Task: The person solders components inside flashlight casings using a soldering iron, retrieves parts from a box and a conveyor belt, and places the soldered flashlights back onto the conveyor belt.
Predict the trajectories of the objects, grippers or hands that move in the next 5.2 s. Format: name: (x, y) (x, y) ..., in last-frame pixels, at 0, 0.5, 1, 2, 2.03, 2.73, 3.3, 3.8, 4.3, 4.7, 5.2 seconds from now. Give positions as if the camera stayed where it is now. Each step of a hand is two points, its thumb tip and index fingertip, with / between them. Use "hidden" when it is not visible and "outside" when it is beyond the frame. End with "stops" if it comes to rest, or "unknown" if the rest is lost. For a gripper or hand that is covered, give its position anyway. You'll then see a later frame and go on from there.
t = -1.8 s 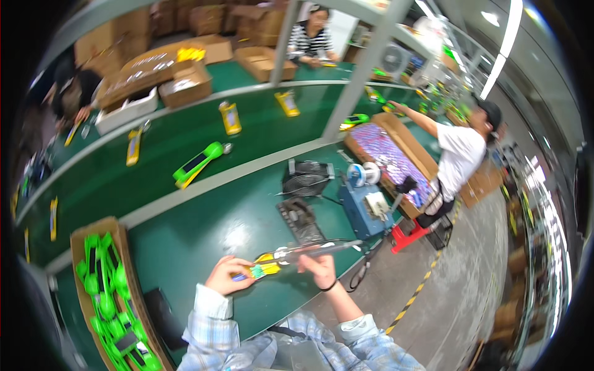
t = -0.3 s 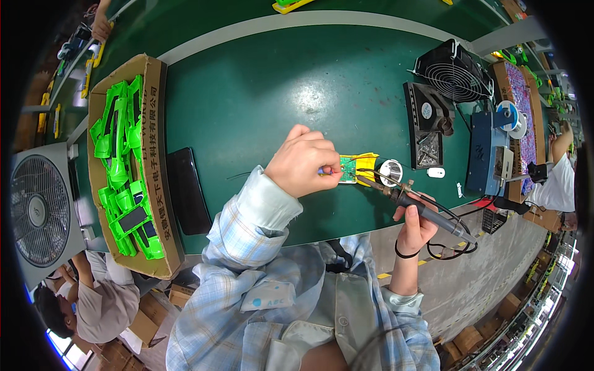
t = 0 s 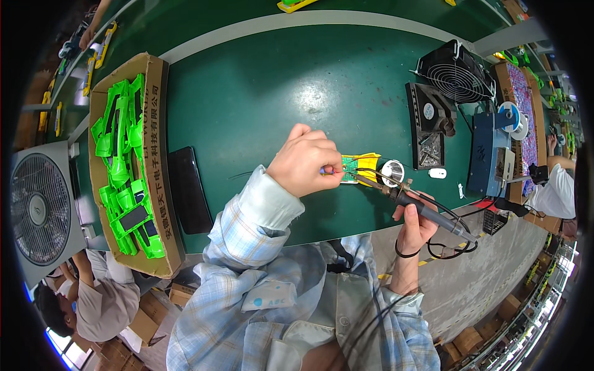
right hand: (408, 207)/(413, 192) (410, 208)/(414, 194) (406, 206)/(413, 192) (407, 206)/(412, 192) (407, 206)/(412, 191) (401, 199)/(407, 184) (396, 199)/(403, 184) (402, 206)/(410, 190) stops

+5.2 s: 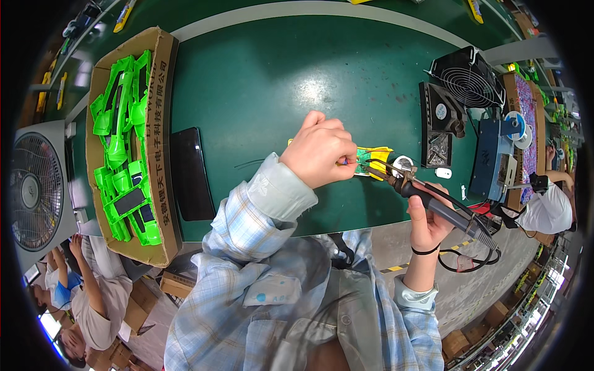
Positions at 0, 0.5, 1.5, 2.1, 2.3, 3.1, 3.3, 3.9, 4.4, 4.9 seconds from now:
soldering iron: (433, 204) (436, 197) (437, 202) (438, 202) (436, 203) (436, 195) (437, 196) (440, 203) (446, 209) (453, 237)
right hand: (411, 199)/(418, 184) (413, 193)/(420, 179) (414, 196)/(421, 182) (417, 197)/(425, 183) (413, 197)/(420, 183) (412, 192)/(419, 177) (411, 193)/(419, 178) (421, 200)/(430, 184) (425, 205)/(436, 189) (437, 229)/(444, 214)

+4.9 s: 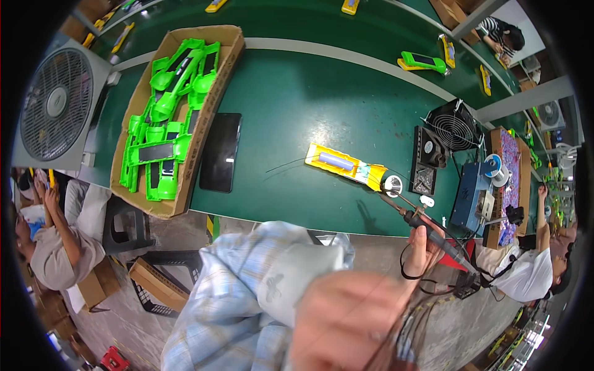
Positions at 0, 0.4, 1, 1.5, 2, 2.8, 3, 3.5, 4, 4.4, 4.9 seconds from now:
soldering iron: (433, 237) (434, 241) (429, 243) (441, 239) (435, 226) (425, 213) (426, 210) (429, 207) (425, 204) (424, 202) (429, 205)
left hand: (364, 303)/(367, 295) (346, 349)/(364, 347) outside (303, 172)/(296, 178) (323, 168)/(327, 160) (348, 180)/(345, 177) stops
right hand: (419, 228)/(425, 218) (424, 234)/(429, 223) (413, 235)/(419, 225) (433, 230)/(435, 222) (426, 218)/(428, 209) (412, 209)/(416, 200) (413, 206)/(417, 197) (412, 205)/(417, 194) (408, 202)/(411, 193) (410, 197)/(411, 189) (416, 198)/(417, 190)

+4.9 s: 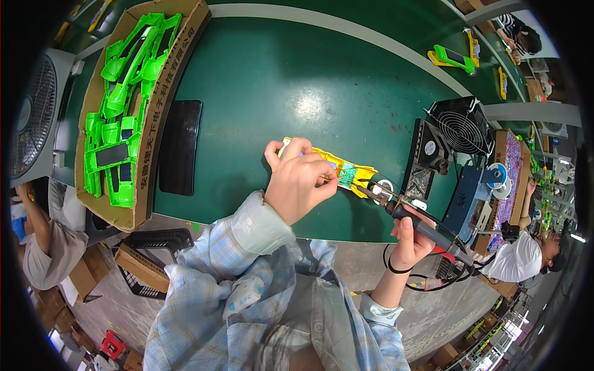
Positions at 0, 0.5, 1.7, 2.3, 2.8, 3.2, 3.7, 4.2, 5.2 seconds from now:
right hand: (408, 218)/(411, 205) (403, 215)/(405, 203) (404, 213)/(404, 200) (387, 212)/(395, 202) (390, 218)/(398, 207) (404, 220)/(412, 208) (402, 218)/(410, 207) (392, 219)/(404, 206) (395, 213)/(402, 201)

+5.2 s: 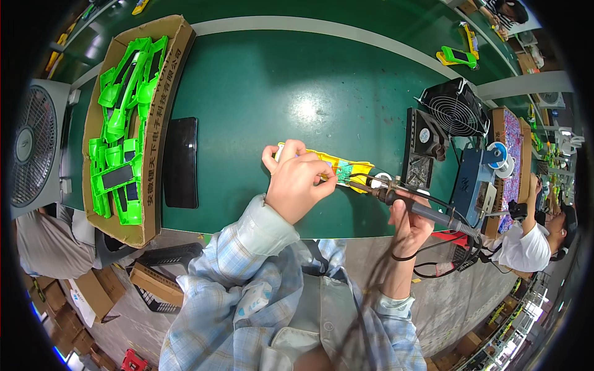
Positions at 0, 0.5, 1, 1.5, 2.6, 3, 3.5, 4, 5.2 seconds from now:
soldering iron: (420, 210) (425, 217) (421, 217) (420, 215) (419, 215) (415, 216) (416, 220) (425, 228) (392, 201)
yellow flashlight casing: (337, 171) (337, 171) (337, 171) (338, 171) (338, 171) (337, 171) (338, 171) (339, 171) (379, 9)
left hand: (331, 180)/(327, 179) (332, 180)/(326, 179) (331, 180)/(326, 180) (331, 179)/(327, 178) (332, 180)/(327, 178) (332, 180)/(327, 179) (332, 180)/(327, 179) (333, 180)/(328, 179) (373, 23)/(362, 8)
right hand: (396, 204)/(401, 192) (405, 209)/(408, 196) (400, 211)/(407, 198) (400, 209)/(402, 196) (396, 209)/(402, 196) (392, 211)/(399, 198) (391, 214)/(398, 201) (405, 220)/(413, 208) (385, 195)/(387, 186)

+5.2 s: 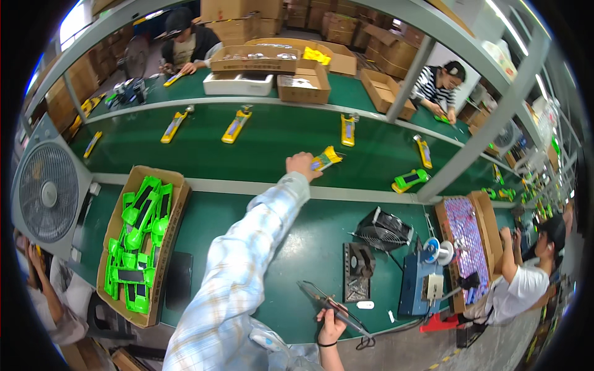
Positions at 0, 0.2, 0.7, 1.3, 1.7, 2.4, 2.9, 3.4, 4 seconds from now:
soldering iron: (339, 313) (341, 312) (336, 315) (341, 311) (350, 330) (346, 353) (349, 353) (349, 348) (354, 353)
yellow flashlight casing: (322, 161) (318, 166) (320, 169) (320, 169) (318, 171) (270, 298) stops
green flashlight cover with solar panel: (142, 217) (142, 217) (142, 217) (142, 217) (142, 217) (142, 217) (150, 209) (145, 222) (254, 252)
left hand: (319, 174)/(311, 162) (319, 171)/(307, 156) (248, 139)/(230, 127) (293, 159)/(280, 133) (314, 190)/(307, 177) (183, 270)/(177, 249) (146, 236)/(136, 225) (122, 235)/(125, 227) (233, 258)/(229, 249)
right hand: (331, 310)/(333, 304) (334, 309)/(336, 304) (334, 314)/(333, 313) (337, 309)/(338, 304) (348, 326)/(348, 317) (346, 352)/(340, 339) (346, 353)/(343, 341) (348, 347)/(343, 336) (352, 354)/(349, 343)

